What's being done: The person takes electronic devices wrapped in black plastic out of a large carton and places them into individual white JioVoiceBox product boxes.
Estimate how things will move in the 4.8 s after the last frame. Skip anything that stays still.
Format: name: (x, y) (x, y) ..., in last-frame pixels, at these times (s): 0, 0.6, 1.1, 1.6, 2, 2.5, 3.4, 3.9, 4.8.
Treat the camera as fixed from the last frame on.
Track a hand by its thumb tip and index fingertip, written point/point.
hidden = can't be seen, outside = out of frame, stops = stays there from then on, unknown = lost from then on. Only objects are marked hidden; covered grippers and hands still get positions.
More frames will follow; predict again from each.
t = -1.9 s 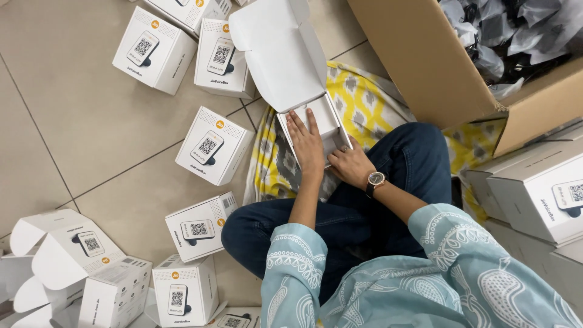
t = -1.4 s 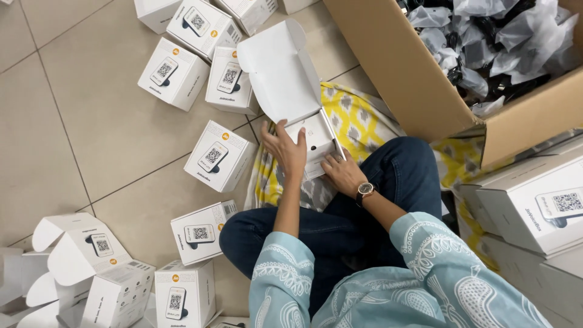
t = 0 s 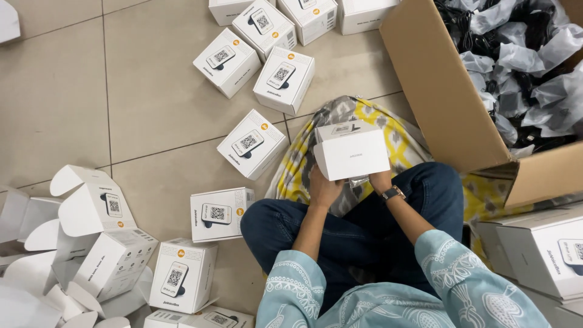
white JioVoiceBox box: (351, 153) (347, 153) (341, 151) (339, 152) (339, 151) (342, 152) (340, 143) (338, 141) (338, 132)
left hand: (344, 175)/(340, 163) (353, 222)/(345, 207) (341, 161)/(318, 143) (341, 167)/(328, 164) (343, 175)/(335, 167) (344, 184)/(336, 174) (344, 178)/(330, 164) (337, 180)/(321, 170) (316, 158)/(319, 157)
right hand: (369, 162)/(367, 157) (379, 221)/(367, 205) (359, 158)/(362, 158) (359, 157)/(363, 162) (353, 163)/(366, 166) (355, 161)/(369, 173) (355, 163)/(368, 158) (353, 175)/(364, 168) (354, 167)/(365, 154)

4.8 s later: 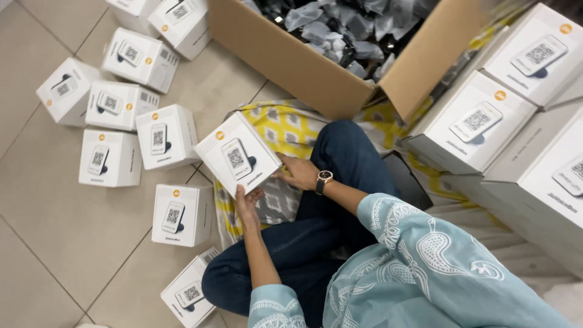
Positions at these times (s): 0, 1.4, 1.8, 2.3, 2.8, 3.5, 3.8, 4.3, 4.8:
white JioVoiceBox box: (239, 157) (565, 32) (529, 69) hidden hidden hidden hidden hidden hidden
white JioVoiceBox box: (181, 215) (181, 215) (181, 215) (170, 214) (174, 202) (171, 173) (247, 166) (253, 166) (252, 163)
left hand: (240, 187)/(247, 181) (503, 117)/(498, 78) (342, 130)/(340, 123) (187, 221)/(167, 227) (174, 214)/(169, 227) (186, 209)/(163, 214) (249, 194)/(233, 191) (242, 188)/(228, 189) (255, 185)/(243, 185)
right hand: (274, 177)/(279, 155) (285, 191)/(283, 186) (291, 192)/(291, 187) (276, 196)/(277, 188) (200, 189)/(196, 164) (192, 152)/(195, 140) (266, 143)/(274, 140) (275, 182)/(279, 168) (281, 154)/(286, 149)

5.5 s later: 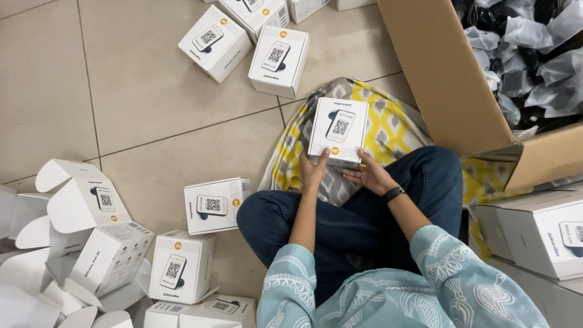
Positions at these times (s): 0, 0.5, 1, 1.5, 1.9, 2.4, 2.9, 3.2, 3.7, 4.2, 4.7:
white JioVoiceBox box: (339, 130) (341, 130) (335, 127) (347, 131) (344, 133) (342, 148) (341, 148) (340, 145) (340, 143) stops
left hand: (328, 149)/(310, 146) (326, 148)/(308, 155) (319, 145)/(307, 143) (322, 147)/(314, 151) (329, 148)/(315, 141) (313, 143)/(312, 139) (292, 151)/(302, 150) (300, 160)/(307, 164) (347, 164)/(344, 162) (345, 162)/(342, 160) (340, 154)/(342, 156)
right hand: (362, 149)/(352, 152) (361, 149)/(350, 152) (376, 146)/(353, 153) (385, 145)/(368, 148) (370, 149)/(360, 155) (355, 182)/(347, 184) (353, 159)/(332, 170) (355, 136)/(331, 150) (354, 134)/(328, 146) (349, 144)/(325, 158) (349, 144)/(327, 159)

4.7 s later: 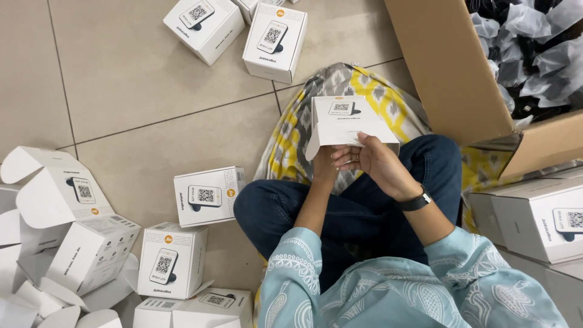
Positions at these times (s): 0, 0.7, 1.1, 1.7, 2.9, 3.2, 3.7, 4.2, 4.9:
white JioVoiceBox box: (348, 128) (340, 122) (341, 128) (349, 123) (350, 125) (351, 125) (378, 122) (404, 114) (404, 114)
left hand: (342, 142)/(343, 145) (337, 144)/(338, 132) (334, 140)/(342, 113) (338, 136)/(346, 108) (341, 145)/(338, 139) (345, 146)/(339, 137) (388, 132)/(383, 116) (518, 125)/(508, 101) (514, 126)/(511, 99)
right hand: (363, 132)/(338, 148) (345, 145)/(357, 115) (353, 156)/(372, 117) (354, 155)/(374, 115) (355, 150)/(360, 126) (357, 150)/(362, 121) (390, 128)/(407, 108) (545, 54)/(540, 48) (486, 88)/(493, 74)

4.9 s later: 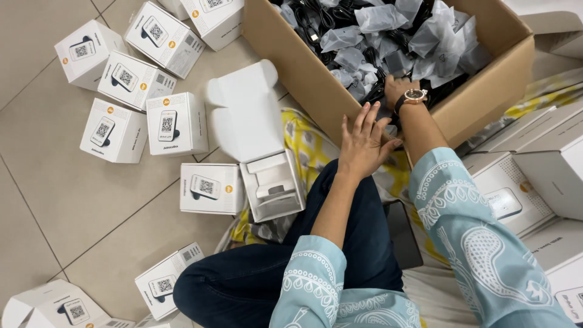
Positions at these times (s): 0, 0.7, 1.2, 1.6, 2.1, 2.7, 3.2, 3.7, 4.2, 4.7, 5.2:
white JioVoiceBox box: (271, 185) (271, 185) (271, 185) (265, 190) (272, 189) (271, 190) (268, 189) (257, 202) stops
white JioVoiceBox box: (211, 189) (211, 189) (211, 189) (211, 189) (201, 203) (211, 195) stops
coiled black cable: hidden hidden (375, 67) (303, 151) (281, 187) (273, 188) (245, 204) (242, 203) (242, 203) (242, 203) hidden
plastic-wrapped power adapter: hidden hidden (383, 68) (322, 145) (291, 173) (286, 174) (261, 186) (270, 190) (262, 194) (261, 185) (257, 201)
left hand: (399, 143)/(386, 119) (397, 145)/(385, 120) (396, 144)/(384, 112) (253, 169)/(248, 159) (237, 206)/(218, 194) (264, 212)/(251, 200) (261, 212)/(254, 203) (272, 214)/(255, 201) (258, 208)/(254, 210) (249, 204)/(255, 200) (246, 202)/(251, 198)
right hand: (390, 95)/(391, 80) (369, 102)/(369, 92) (369, 69)/(380, 50) (308, 147)/(314, 134) (282, 180)/(291, 169) (276, 180)/(283, 168) (259, 196)/(255, 175) (262, 173)/(254, 165) (257, 187)/(252, 186) (251, 199)/(249, 183) (249, 209)/(251, 195)

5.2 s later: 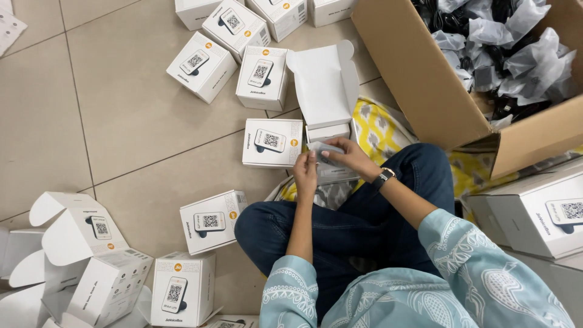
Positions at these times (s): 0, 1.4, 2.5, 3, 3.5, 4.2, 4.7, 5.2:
plastic-wrapped power adapter: (326, 152) (311, 154) (339, 149) (338, 151) (337, 149) (333, 147) stops
left hand: (312, 153)/(315, 153) (326, 160)/(302, 148) (336, 159)/(336, 140) (333, 160)/(335, 142) (334, 155)/(327, 141) (341, 168)/(331, 167) (331, 167)/(332, 166) (334, 166)/(332, 167)
right hand: (325, 152)/(324, 144) (344, 156)/(346, 139) (353, 170)/(352, 158) (352, 170)/(350, 159) (351, 171)/(351, 159) (345, 173)/(353, 165) (343, 173)/(355, 166) (343, 178)/(354, 164)

